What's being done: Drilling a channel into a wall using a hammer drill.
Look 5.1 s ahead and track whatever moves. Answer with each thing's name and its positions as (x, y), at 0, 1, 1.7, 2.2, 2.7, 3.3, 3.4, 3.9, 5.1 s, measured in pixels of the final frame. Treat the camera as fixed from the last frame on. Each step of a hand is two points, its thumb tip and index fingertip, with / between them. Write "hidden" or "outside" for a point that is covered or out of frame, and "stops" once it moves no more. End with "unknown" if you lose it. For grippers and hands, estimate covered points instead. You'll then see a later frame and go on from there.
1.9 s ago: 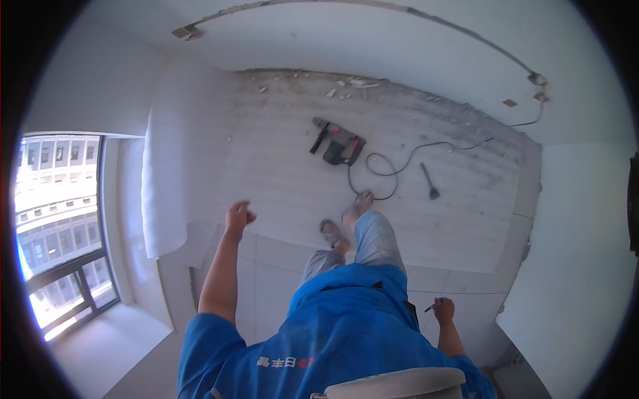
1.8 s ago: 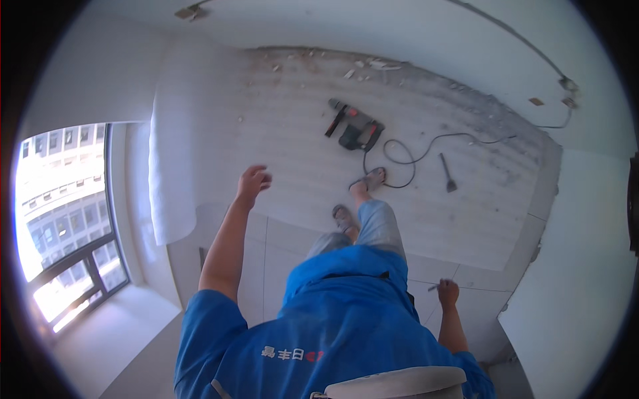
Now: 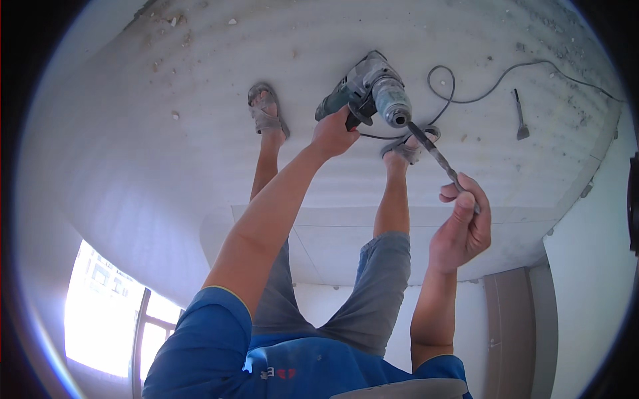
grey and green corded hammer drill: (366, 88) (368, 89) (383, 86) (353, 299) hidden outside outside hidden outside
slim steel chisel bit: (443, 164) (408, 140) (400, 124) (181, 89) hidden hidden hidden hidden hidden
left hand: (354, 130)/(351, 115) (396, 122)/(412, 90) (368, 129)/(354, 106) (305, 206)/(291, 222) outside unknown
right hand: (466, 201)/(464, 181) (407, 155)/(409, 140) (391, 141)/(394, 121) (400, 229)/(409, 209) outside outside outside/(408, 391) (419, 373)/(418, 370) (271, 92)/(256, 100)

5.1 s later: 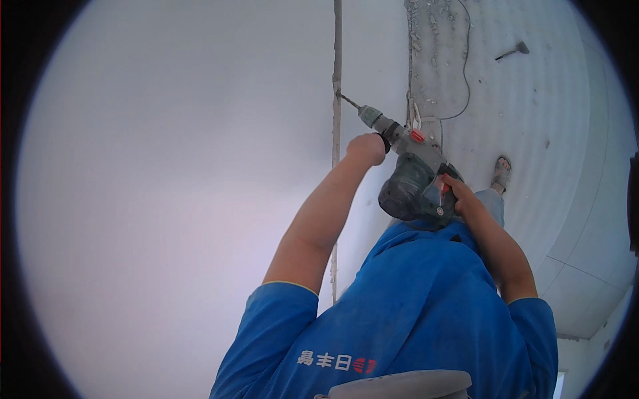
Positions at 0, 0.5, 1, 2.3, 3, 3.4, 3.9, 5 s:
grey and green corded hammer drill: (415, 168) (413, 169) (412, 170) (417, 163) (412, 170) (410, 165) (424, 150) (392, 158)
left hand: (374, 154)/(375, 153) (374, 155)/(374, 153) (374, 155)/(374, 153) (375, 159)/(372, 153) (369, 154)/(370, 152) (367, 153)/(365, 148) (388, 158)/(383, 150) (369, 135)/(375, 133)
right hand: (439, 177)/(441, 182) (434, 185)/(436, 190) (430, 188)/(432, 192) (449, 174)/(451, 180) (442, 185)/(443, 190) (440, 178)/(440, 182) (461, 167)/(469, 162) (416, 202)/(421, 180)

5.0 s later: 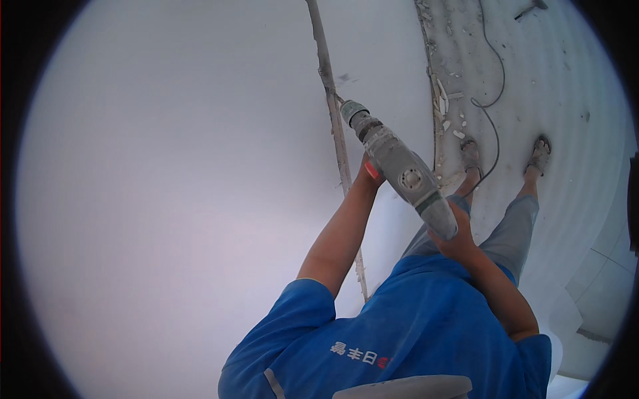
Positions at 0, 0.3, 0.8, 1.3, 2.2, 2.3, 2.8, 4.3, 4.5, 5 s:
grey and green corded hammer drill: (401, 170) (411, 166) (414, 157) (404, 154) (410, 153) (407, 149) (420, 152) (415, 175) (412, 176) (408, 175)
slim steel chisel bit: (336, 96) (338, 102) (339, 101) (333, 85) (339, 96) (336, 89) (341, 104) (337, 120) (340, 117) (343, 112)
left hand: (377, 140)/(383, 137) (381, 139)/(390, 133) (384, 130)/(393, 129) (378, 125)/(385, 122) (371, 125)/(381, 121) (367, 122)/(378, 119) (378, 125)/(388, 123) (384, 148)/(392, 148) (387, 144)/(395, 145) (380, 141)/(387, 143)
right hand: (427, 224)/(432, 198) (444, 221)/(448, 194) (456, 209)/(456, 181) (438, 209)/(441, 187) (448, 202)/(444, 180) (444, 203)/(441, 181) (465, 198)/(461, 175) (459, 224)/(460, 202) (448, 228)/(452, 210) (435, 232)/(441, 209)

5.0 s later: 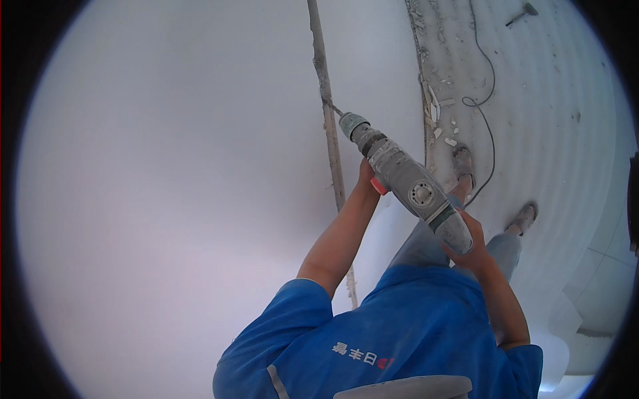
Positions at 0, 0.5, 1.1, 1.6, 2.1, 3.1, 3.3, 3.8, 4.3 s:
grey and green corded hammer drill: (407, 181) (412, 170) (403, 175) (398, 174) (393, 176) (395, 174) (396, 161) (390, 174) (385, 152)
left hand: (373, 145)/(381, 147) (370, 133)/(380, 135) (369, 125)/(380, 140) (365, 125)/(376, 142) (364, 126)/(378, 137) (357, 129)/(380, 134) (357, 122)/(385, 122) (370, 117)/(390, 130) (360, 109)/(372, 114)
right hand: (442, 243)/(448, 216) (446, 224)/(446, 203) (439, 229)/(440, 212) (427, 230)/(429, 208) (422, 233)/(424, 217) (424, 230)/(428, 212) (430, 221)/(435, 202) (412, 241)/(418, 216) (418, 220)/(426, 190)

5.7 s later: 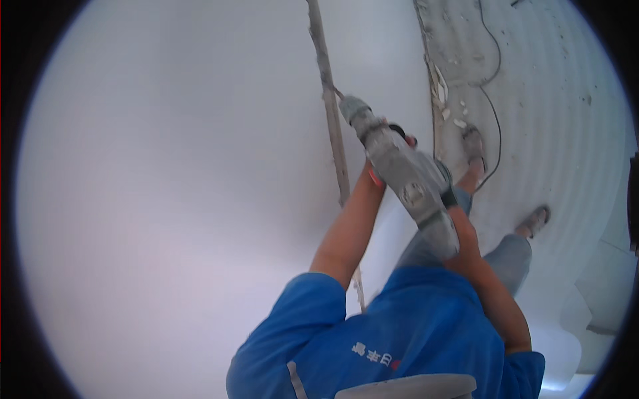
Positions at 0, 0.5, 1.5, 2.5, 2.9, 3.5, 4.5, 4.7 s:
grey and green corded hammer drill: (404, 177) (406, 172) (398, 168) (393, 174) (391, 168) (406, 163) (390, 165) (382, 170)
slim steel chisel bit: (337, 93) (328, 101) (331, 96) (331, 99) (334, 88) (334, 89) (329, 84) (328, 83)
left hand: (372, 127)/(384, 131) (371, 125)/(383, 137) (367, 119)/(378, 132) (364, 127)/(373, 137) (365, 117)/(375, 132) (370, 117)/(378, 119) (372, 110)/(387, 121) (372, 108)/(388, 121)
right hand: (434, 232)/(438, 212) (447, 229)/(446, 208) (431, 225)/(433, 205) (423, 233)/(427, 214) (419, 234)/(424, 215) (442, 223)/(447, 197) (420, 234)/(425, 207) (402, 243)/(409, 215)

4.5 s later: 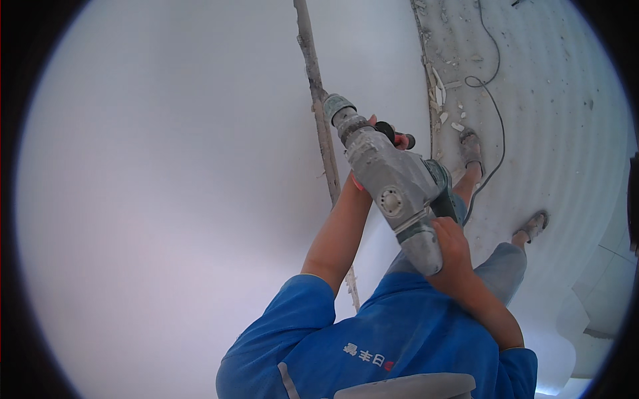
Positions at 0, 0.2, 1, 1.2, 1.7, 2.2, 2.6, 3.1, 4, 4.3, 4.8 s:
grey and green corded hammer drill: (389, 180) (381, 186) (389, 170) (393, 163) (380, 143) (404, 189) (405, 196) (413, 191) (406, 196) (393, 204) (388, 201)
slim steel chisel bit: (323, 94) (322, 93) (318, 91) (326, 86) (327, 97) (329, 108) (330, 125) (332, 117) (328, 125) stops
left hand: (370, 119)/(386, 130) (370, 117)/(388, 131) (367, 113)/(385, 126) (367, 109)/(382, 123) (355, 91)/(368, 99) (373, 144)/(381, 148) (374, 153)/(379, 155) (381, 150)/(386, 153) (376, 153)/(382, 154) (369, 159)/(379, 163) (360, 151)/(371, 158)
right hand: (420, 253)/(426, 227) (402, 264)/(410, 237) (422, 239)/(426, 207) (425, 235)/(428, 199) (413, 210)/(416, 182) (438, 261)/(444, 224) (438, 267)/(442, 243) (446, 260)/(451, 232) (440, 264)/(444, 238) (419, 267)/(424, 252) (413, 261)/(414, 246)

